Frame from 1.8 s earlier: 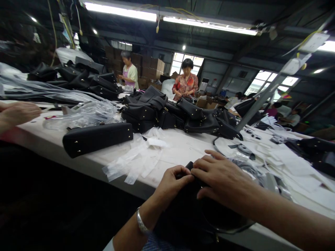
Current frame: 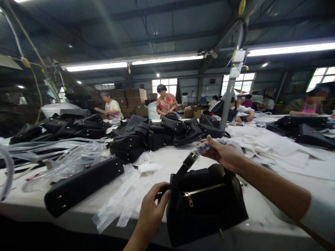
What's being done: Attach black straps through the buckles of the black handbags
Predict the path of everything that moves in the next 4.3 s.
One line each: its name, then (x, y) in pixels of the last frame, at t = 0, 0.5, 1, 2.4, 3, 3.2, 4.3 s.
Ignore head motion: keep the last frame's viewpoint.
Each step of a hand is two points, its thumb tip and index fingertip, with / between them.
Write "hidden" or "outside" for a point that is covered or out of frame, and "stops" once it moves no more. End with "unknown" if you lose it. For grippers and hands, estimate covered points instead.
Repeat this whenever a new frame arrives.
black handbag with gold zipper: (205, 208) (208, 200) (218, 203) (213, 204) (214, 204) (214, 205) (211, 199)
black strap: (182, 171) (187, 161) (210, 161) (191, 191) (192, 191) (192, 192) (183, 195)
left hand: (171, 191)/(171, 187) (195, 158)/(197, 162) (214, 161)/(211, 172) (206, 164)/(207, 167) (210, 159)/(210, 159) (208, 162)/(210, 163) (194, 172)/(192, 178)
right hand: (205, 137)/(201, 142) (205, 139)/(197, 148) (221, 145)/(214, 150) (211, 168)/(202, 164) (209, 172)/(200, 164) (210, 170)/(201, 166) (226, 149)/(228, 139)

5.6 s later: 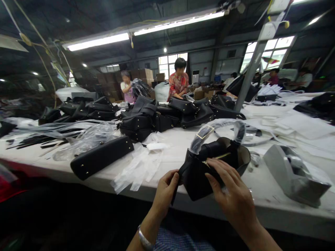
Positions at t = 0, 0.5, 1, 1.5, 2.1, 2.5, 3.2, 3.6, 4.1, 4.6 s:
black strap: (179, 178) (183, 176) (182, 171) (183, 172) (187, 166) (193, 162) (191, 156) (196, 153) (198, 153) (199, 153)
left hand: (180, 173)/(183, 172) (187, 172)/(189, 171) (181, 167)/(185, 171) (179, 168)/(186, 172) (183, 169)/(184, 167) (190, 166)/(189, 165) (199, 160)/(196, 148) (200, 160)/(197, 151) (201, 161)/(201, 152) (199, 166)/(193, 149)
right hand: (207, 177)/(206, 163) (199, 167)/(197, 161) (198, 163)/(197, 160) (199, 163)/(198, 159) (198, 162)/(197, 159) (197, 161)/(196, 160) (198, 132)/(196, 130) (216, 115)/(215, 118) (199, 138)/(198, 136) (208, 131)/(208, 130)

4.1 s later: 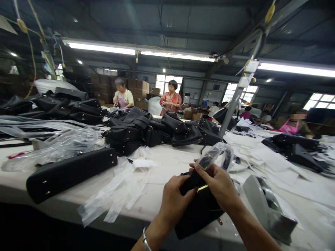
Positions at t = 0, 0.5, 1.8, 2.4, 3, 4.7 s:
black handbag with gold zipper: (200, 208) (201, 205) (204, 201) (211, 197) (211, 184) (194, 178)
black strap: (192, 181) (192, 181) (191, 186) (197, 174) (193, 162) (180, 132)
left hand: (194, 189)/(194, 179) (192, 195)/(185, 174) (188, 192)/(188, 192) (201, 183)/(201, 183) (190, 171)/(193, 168) (180, 118)/(180, 128)
right hand: (194, 166)/(193, 162) (202, 158)/(201, 157) (196, 192)/(193, 186) (228, 149)/(218, 148) (224, 166)/(218, 150) unknown

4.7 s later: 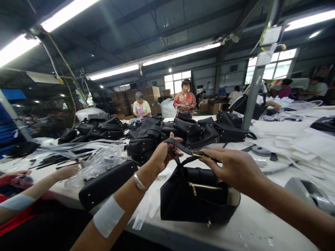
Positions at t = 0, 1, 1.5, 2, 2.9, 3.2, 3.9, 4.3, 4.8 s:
black handbag with gold zipper: (199, 197) (189, 211) (191, 213) (193, 213) (193, 213) (193, 216) (196, 212) (194, 213) (193, 214)
black strap: (181, 146) (166, 175) (178, 185) (180, 186) (181, 183) (184, 185) (192, 169) (195, 166) (204, 158)
left hand: (177, 134)/(182, 141) (157, 175)/(168, 163) (182, 197)/(181, 182) (190, 192)/(187, 181) (184, 186)/(182, 176) (186, 190)/(185, 180) (183, 189)/(182, 179) (182, 189)/(181, 180) (182, 186)/(182, 176)

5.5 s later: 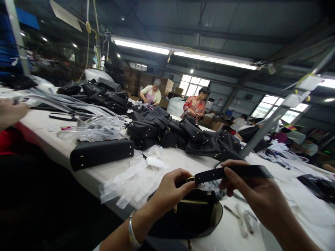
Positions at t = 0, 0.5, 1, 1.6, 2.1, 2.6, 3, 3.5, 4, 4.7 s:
black handbag with gold zipper: (191, 216) (188, 215) (187, 215) (189, 218) (190, 218) (190, 219) (193, 223) (201, 222) (194, 223) (190, 223)
black strap: (222, 172) (218, 173) (212, 187) (218, 191) (215, 193) (234, 197) (230, 194) (229, 196) (217, 189) (225, 203)
left hand: (198, 183)/(194, 181) (195, 178)/(192, 179) (196, 186)/(192, 185) (199, 192)/(197, 189) (198, 192)/(199, 188) (200, 195)/(200, 186) (199, 195)/(199, 187) (199, 192)/(197, 187) (195, 194)/(196, 180) (196, 197)/(194, 183)
right hand: (225, 169)/(223, 164) (213, 171)/(202, 166) (196, 188)/(192, 189) (225, 183)/(205, 178) (220, 180)/(201, 174) (216, 180)/(201, 175) (209, 183)/(199, 175) (205, 189)/(199, 178) (211, 181)/(199, 178) (202, 193)/(193, 188)

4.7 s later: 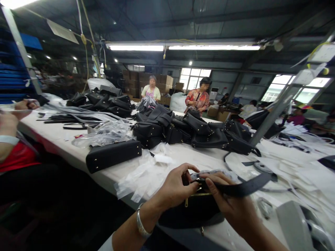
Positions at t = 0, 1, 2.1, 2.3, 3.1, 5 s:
black handbag with gold zipper: (198, 209) (198, 207) (194, 206) (191, 205) (190, 200) (189, 207)
black strap: (230, 189) (225, 179) (200, 185) (199, 184) (186, 176) (196, 202)
left hand: (202, 186)/(200, 173) (196, 194)/(193, 177) (198, 192)/(196, 178) (187, 183)/(188, 178) (167, 185)/(168, 172) (185, 195)/(183, 182)
right hand: (206, 181)/(198, 177) (244, 166)/(244, 176) (202, 195)/(192, 178) (204, 189)/(196, 184) (204, 181)/(198, 174) unknown

